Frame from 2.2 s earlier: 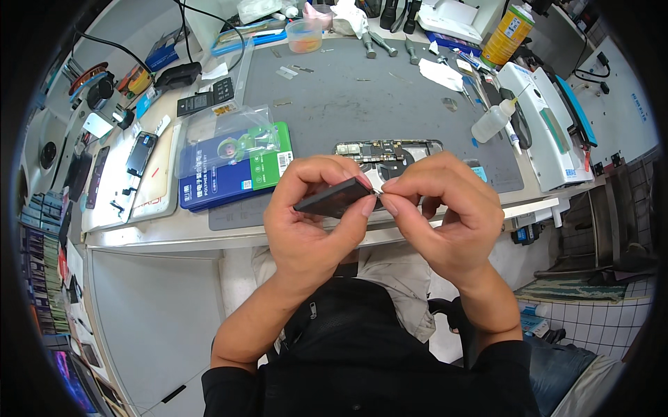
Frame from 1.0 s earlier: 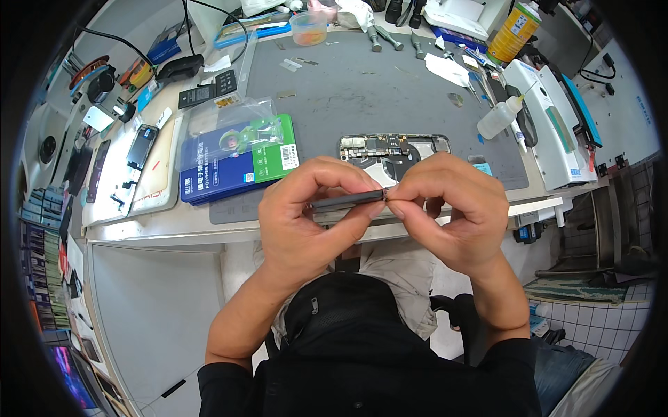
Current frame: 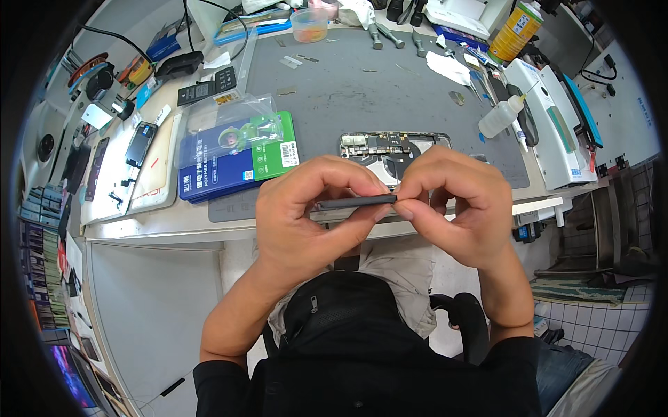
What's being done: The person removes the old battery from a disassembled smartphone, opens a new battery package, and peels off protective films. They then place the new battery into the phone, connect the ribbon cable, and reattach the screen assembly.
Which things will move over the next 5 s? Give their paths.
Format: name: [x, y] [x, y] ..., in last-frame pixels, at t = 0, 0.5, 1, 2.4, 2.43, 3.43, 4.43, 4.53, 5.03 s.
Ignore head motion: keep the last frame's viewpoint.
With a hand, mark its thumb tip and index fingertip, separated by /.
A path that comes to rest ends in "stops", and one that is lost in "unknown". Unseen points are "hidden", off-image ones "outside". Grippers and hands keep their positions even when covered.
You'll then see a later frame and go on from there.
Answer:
black L-shaped replacement battery: [354, 203] [354, 189] [359, 194] [363, 196] [365, 196] [404, 174] stops
opened smartphone body: [395, 154] [395, 154] [395, 154] [395, 154] [395, 154] [395, 154] [395, 154] [395, 154] [385, 135]
left hand: [381, 209]/[371, 190] [375, 204]/[361, 165] [378, 207]/[365, 170] [383, 214]/[367, 173] [385, 216]/[367, 176] [358, 215]/[353, 188] [361, 199]/[366, 174] stops
right hand: [395, 204]/[400, 195] [398, 199]/[395, 177] [391, 207]/[385, 186] [391, 205]/[388, 192] [392, 206]/[389, 194] [436, 189]/[431, 172] [427, 193]/[422, 174] [428, 193]/[424, 174] [432, 195]/[423, 174]

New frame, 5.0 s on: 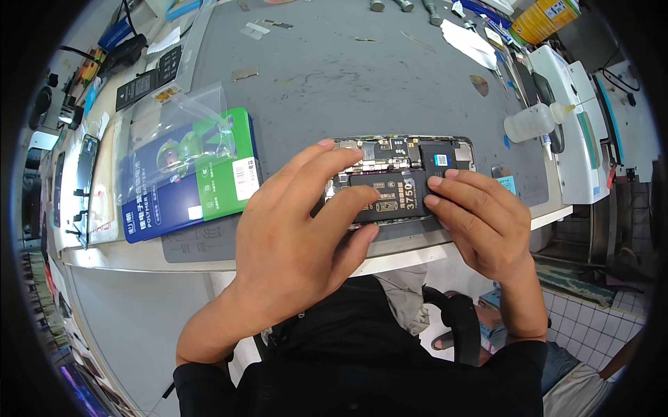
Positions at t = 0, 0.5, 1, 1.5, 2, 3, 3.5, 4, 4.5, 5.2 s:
left hand: [354, 228]/[364, 197] [357, 231]/[367, 200] [350, 233]/[361, 201] [348, 231]/[368, 197] [349, 226]/[367, 198] [346, 224]/[361, 195] [343, 223]/[353, 192] [346, 222]/[354, 192] [345, 221]/[351, 194] [346, 220]/[379, 193]
right hand: [441, 216]/[435, 194] [432, 225]/[426, 194] [444, 226]/[447, 198] [448, 218]/[449, 194] [451, 215]/[448, 192] [451, 210]/[459, 191] [454, 212]/[464, 192] stops

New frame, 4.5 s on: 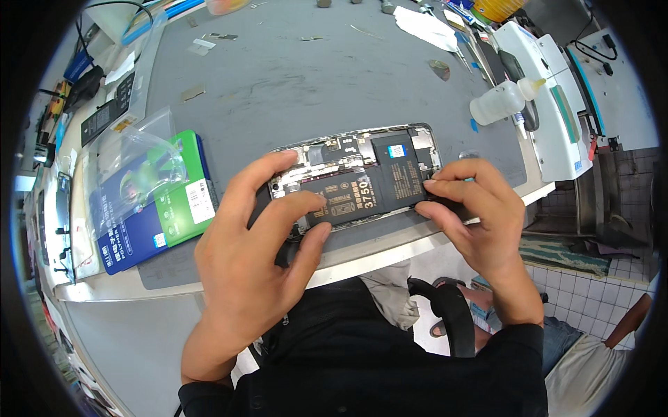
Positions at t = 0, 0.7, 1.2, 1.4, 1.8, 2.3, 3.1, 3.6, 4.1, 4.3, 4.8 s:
left hand: [307, 230]/[307, 203] [308, 229]/[336, 198] [310, 232]/[336, 201] [311, 236]/[334, 203] [311, 236]/[337, 203] [309, 240]/[332, 207] [318, 240]/[308, 194] [311, 239]/[303, 188] [307, 232]/[303, 183] [302, 236]/[297, 179] [304, 235]/[297, 176]
right hand: [418, 209]/[433, 187] [418, 208]/[429, 188] [385, 195]/[363, 168] [379, 198]/[359, 166] [381, 197]/[361, 168] [416, 179]/[414, 154] [425, 214]/[425, 153] [439, 212]/[436, 178] [434, 201]/[438, 186] stops

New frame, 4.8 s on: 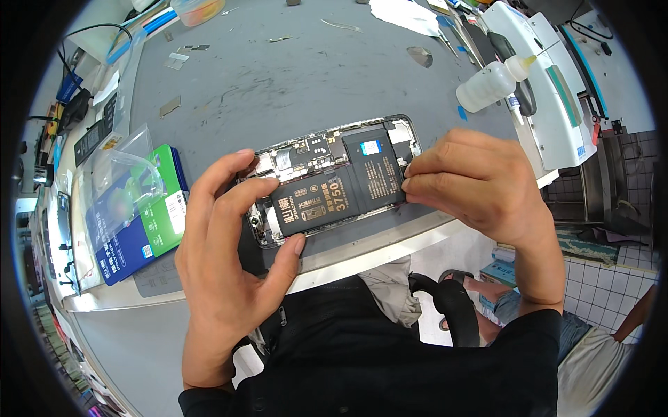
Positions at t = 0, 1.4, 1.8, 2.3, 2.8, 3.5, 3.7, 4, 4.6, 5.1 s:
left hand: [283, 239]/[267, 182] [275, 246]/[270, 231] [273, 240]/[270, 234] [268, 236]/[266, 230] [268, 236]/[266, 230] [271, 241]/[306, 207] [279, 248]/[307, 211] [273, 251]/[300, 213] [269, 250]/[291, 212] [178, 303]/[153, 289]
right hand: [424, 199]/[420, 183] [432, 199]/[415, 180] [430, 197]/[419, 182] [431, 202]/[415, 184] [429, 206]/[409, 182] [427, 206]/[407, 187] [422, 208]/[405, 184] [416, 223]/[403, 188] [410, 216]/[398, 182] [189, 175]/[139, 173]

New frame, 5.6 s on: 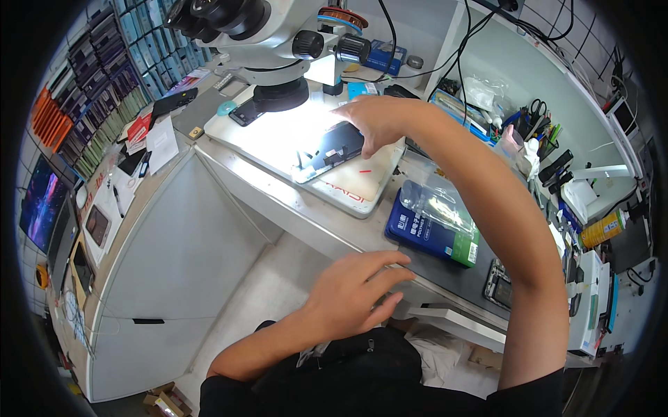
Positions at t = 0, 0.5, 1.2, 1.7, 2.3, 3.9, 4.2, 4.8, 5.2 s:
phone screen assembly: [332, 150] [395, 145] [549, 252] [546, 268] stops
left hand: [394, 296]/[406, 277] [378, 268]/[396, 244] [523, 241]/[524, 226] [519, 261]/[527, 250] stops
right hand: [367, 158]/[333, 119] [432, 144]/[408, 107] [537, 293]/[544, 276] [522, 297]/[523, 284] [518, 300]/[516, 286] [513, 297]/[506, 279] [512, 296]/[504, 278] [507, 290]/[517, 296] [510, 297]/[515, 295]

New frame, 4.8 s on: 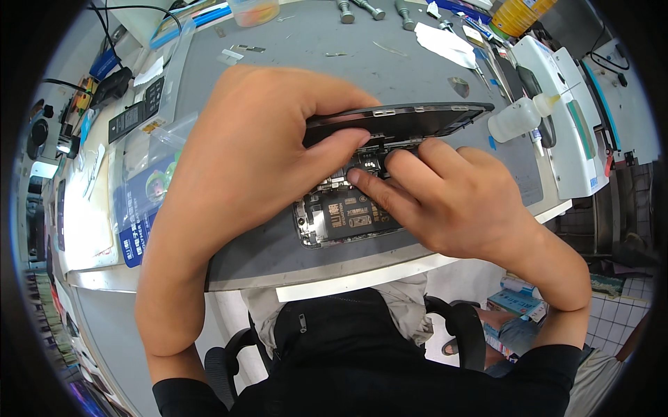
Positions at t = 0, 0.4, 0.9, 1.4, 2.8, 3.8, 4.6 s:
phone screen assembly: [399, 122] [395, 121] [394, 121] [390, 119] [391, 116] [393, 120] [373, 123]
left hand: [340, 135]/[351, 108] [342, 139]/[354, 105] [346, 137]/[353, 105] [344, 139]/[351, 108] [345, 127]/[353, 95] [299, 131]/[341, 101] [324, 246]/[328, 169]
right hand: [380, 187]/[406, 187] [395, 195]/[402, 188] [397, 193]/[368, 171] [386, 186]/[408, 183] [431, 220]/[420, 186] [433, 226]/[435, 198] [444, 229]/[431, 204]

